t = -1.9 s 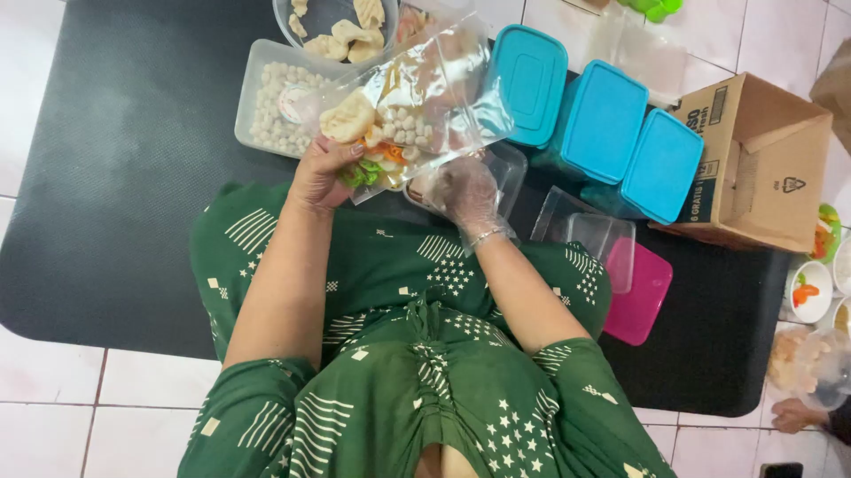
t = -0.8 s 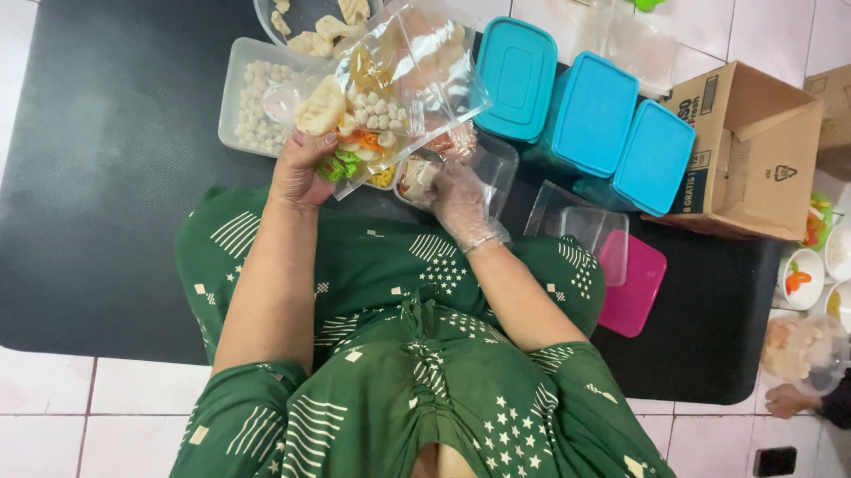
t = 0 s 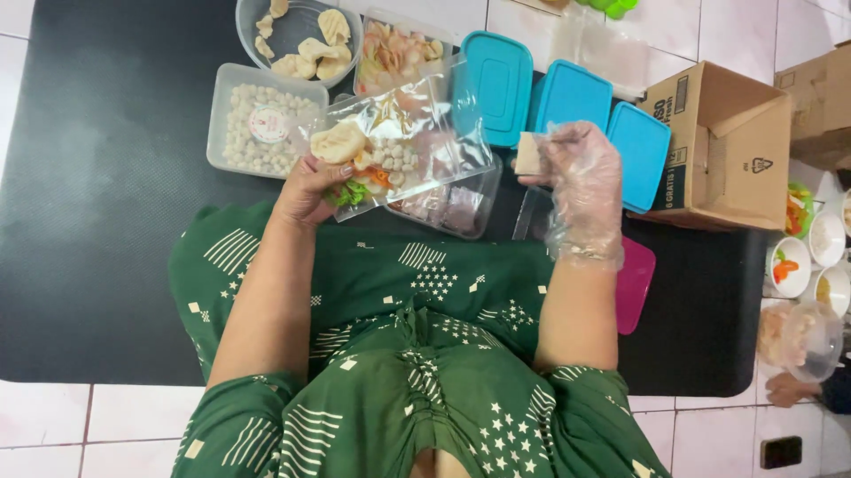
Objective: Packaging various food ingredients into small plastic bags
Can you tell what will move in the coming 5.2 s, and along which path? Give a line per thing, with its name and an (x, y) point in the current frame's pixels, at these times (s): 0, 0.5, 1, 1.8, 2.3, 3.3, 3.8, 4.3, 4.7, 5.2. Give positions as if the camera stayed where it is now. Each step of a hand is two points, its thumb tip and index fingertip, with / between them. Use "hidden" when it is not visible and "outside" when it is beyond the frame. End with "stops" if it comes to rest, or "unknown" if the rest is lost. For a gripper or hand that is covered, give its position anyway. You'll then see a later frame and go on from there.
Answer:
clear zip bag of mixed food ingredients: (394, 141) (415, 168) (424, 176) (419, 176) (388, 139) (360, 112) (358, 115) (356, 114) (366, 118) (404, 162)
small beige seasoning sachet: (529, 155) (505, 172) (474, 180) (436, 193) (394, 164) (359, 140) (357, 141) (355, 139) (365, 141) (407, 183)
small red chili powder sachet: hidden hidden hidden hidden hidden hidden hidden hidden (472, 141) (515, 145)
left hand: (357, 171)/(353, 135) (377, 188)/(380, 156) (395, 192)/(399, 159) (390, 189)/(394, 159) (340, 169)/(343, 133) (310, 146)/(308, 106) (313, 145)/(312, 105) (312, 143)/(311, 105) (319, 149)/(319, 114) (359, 180)/(361, 148)
right hand: (541, 143)/(558, 135) (505, 160)/(509, 151) (524, 156)/(484, 147) (475, 186)/(465, 153) (523, 140)/(532, 123) (401, 141)/(421, 136) (415, 131)/(433, 135) (433, 141)/(434, 137) (482, 136)/(481, 121) (533, 145)/(527, 133)

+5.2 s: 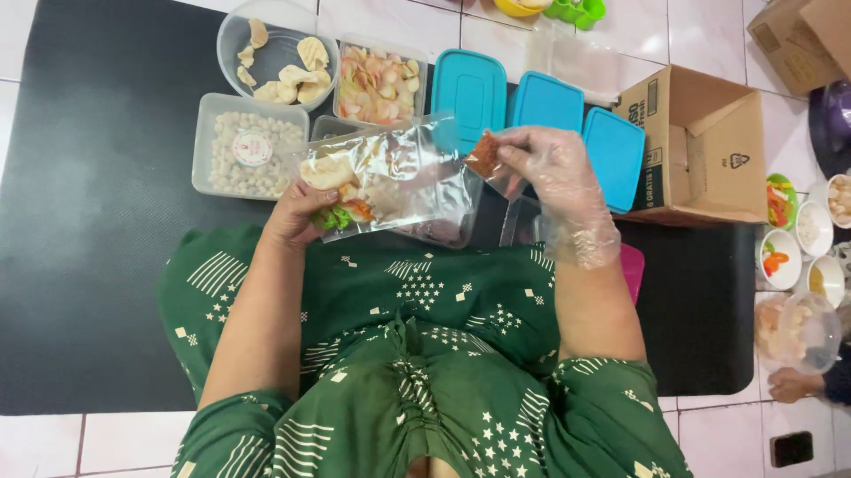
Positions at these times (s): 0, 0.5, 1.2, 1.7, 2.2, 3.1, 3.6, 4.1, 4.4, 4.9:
clear zip bag of mixed food ingredients: (383, 178) (391, 191) (387, 183) (390, 186) (394, 185) (445, 270) (435, 266) stops
small beige seasoning sachet: (387, 198) (403, 210) hidden hidden hidden hidden hidden hidden hidden hidden
small red chili powder sachet: (484, 155) (453, 181) (399, 182) (391, 188) (400, 191) hidden hidden hidden (435, 273) (440, 273)
left hand: (340, 198)/(341, 168) (354, 204)/(360, 178) (352, 197)/(354, 168) (360, 201)/(362, 169) (305, 190)/(349, 165) (449, 282)/(452, 248) (448, 271)/(451, 224) (461, 273)/(462, 236) (449, 257)/(451, 237) (455, 250)/(456, 238)
right hand: (500, 154)/(494, 143) (460, 176)/(447, 165) (458, 155)/(438, 146) (424, 196)/(415, 177) (446, 185)/(432, 178) (471, 258)/(453, 245) (471, 261)/(469, 251) (444, 267)/(435, 262) (462, 250)/(451, 232) (459, 261)/(445, 257)

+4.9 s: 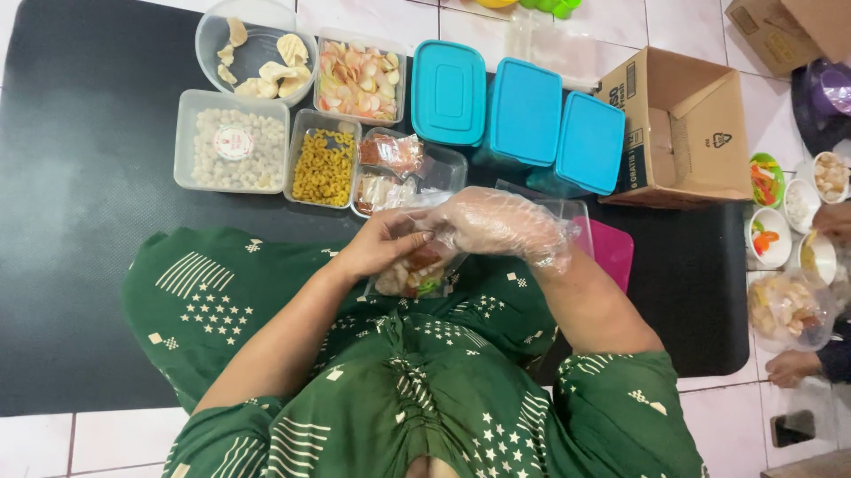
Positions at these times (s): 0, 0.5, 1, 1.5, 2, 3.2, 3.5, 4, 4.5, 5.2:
left hand: (439, 236)/(440, 224) (441, 243)/(443, 227) (436, 235)/(441, 230) (424, 222)/(432, 222) (426, 216)/(430, 216) (442, 237)/(438, 236) (439, 233)/(435, 233) (434, 233)/(430, 236) (420, 228)/(426, 228) (414, 220)/(419, 222)
right hand: (441, 244)/(428, 241) (443, 249)/(432, 243) (466, 238)/(452, 220) (486, 188)/(510, 158) (448, 219)/(458, 216) (461, 231)/(464, 232) (462, 228)/(466, 233) (442, 230)/(445, 232) (480, 231)/(479, 234) (481, 229)/(484, 229)

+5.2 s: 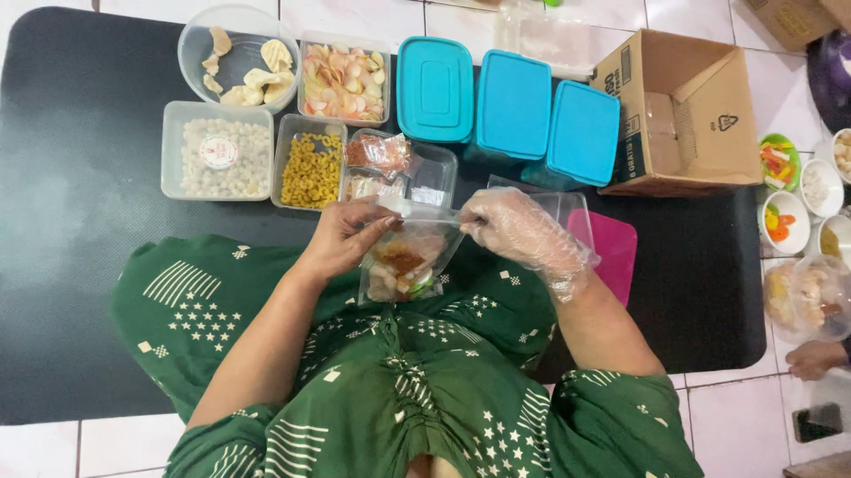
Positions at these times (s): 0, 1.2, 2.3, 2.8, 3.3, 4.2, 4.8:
clear zip bag of mixed food ingredients: (406, 252) (408, 255) (359, 177) (350, 127) (352, 136) (373, 168) (375, 166)
small red chili powder sachet: (400, 258) (404, 262) hidden (358, 126) hidden hidden hidden
left hand: (394, 221)/(400, 223) (406, 232)/(404, 229) (333, 176)/(380, 190) (336, 143)/(374, 139) (333, 140)/(383, 132) (315, 137)/(393, 142) (354, 160)/(380, 149)
right hand: (465, 227)/(468, 227) (433, 247)/(434, 234) (348, 142)/(394, 72) (371, 177)/(381, 96) (343, 236)/(356, 136) (315, 244)/(331, 164) (336, 234)/(370, 147)

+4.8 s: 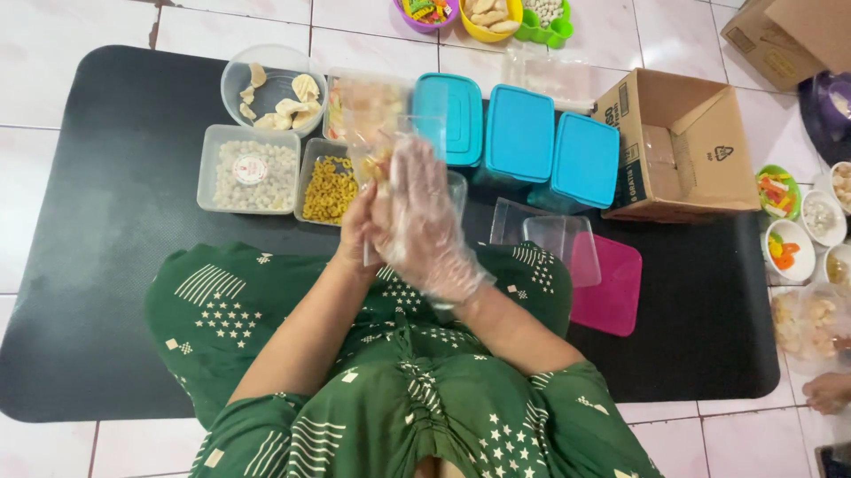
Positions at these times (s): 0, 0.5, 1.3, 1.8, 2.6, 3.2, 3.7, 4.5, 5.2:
clear zip bag of mixed food ingredients: (395, 173) (393, 163) (400, 157) (406, 167) (423, 177) (434, 190) (442, 188) (434, 198) (429, 221)
left hand: (377, 168)/(399, 159) (388, 176)/(407, 165) (350, 162)/(411, 149) (369, 141)/(420, 134) (385, 157)/(448, 168) (409, 167)/(438, 189) (409, 176)/(445, 193) (398, 188)/(438, 199) (410, 212)/(434, 208)
right hand: (358, 230)/(392, 155) (436, 188)/(413, 177) (348, 290)/(363, 209) (373, 196)/(404, 142) (353, 287)/(356, 225) (498, 206)/(566, 124) (386, 265)/(384, 192) (392, 279)/(384, 216) (370, 200)/(364, 128)

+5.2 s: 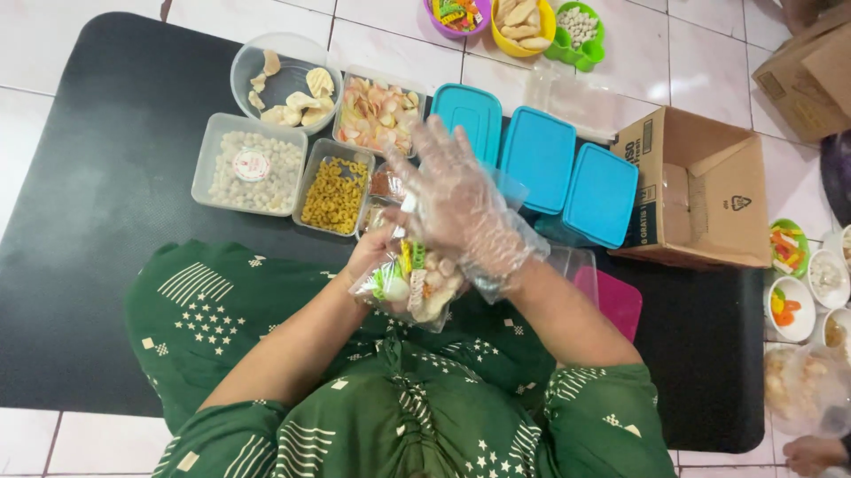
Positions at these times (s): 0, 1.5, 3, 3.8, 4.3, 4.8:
clear zip bag of mixed food ingredients: (436, 248) (409, 202) (390, 201) (394, 203) (412, 207) (394, 195)
left hand: (417, 237)/(443, 236) (388, 177)/(415, 171) (374, 177)/(400, 173) (370, 163)/(415, 172) (379, 162)/(430, 184) (365, 169)/(410, 178)
right hand: (376, 217)/(379, 141) (344, 310)/(372, 221) (395, 203)/(398, 185) (404, 154)/(429, 120) (357, 229)/(381, 155) (350, 253)/(375, 192)

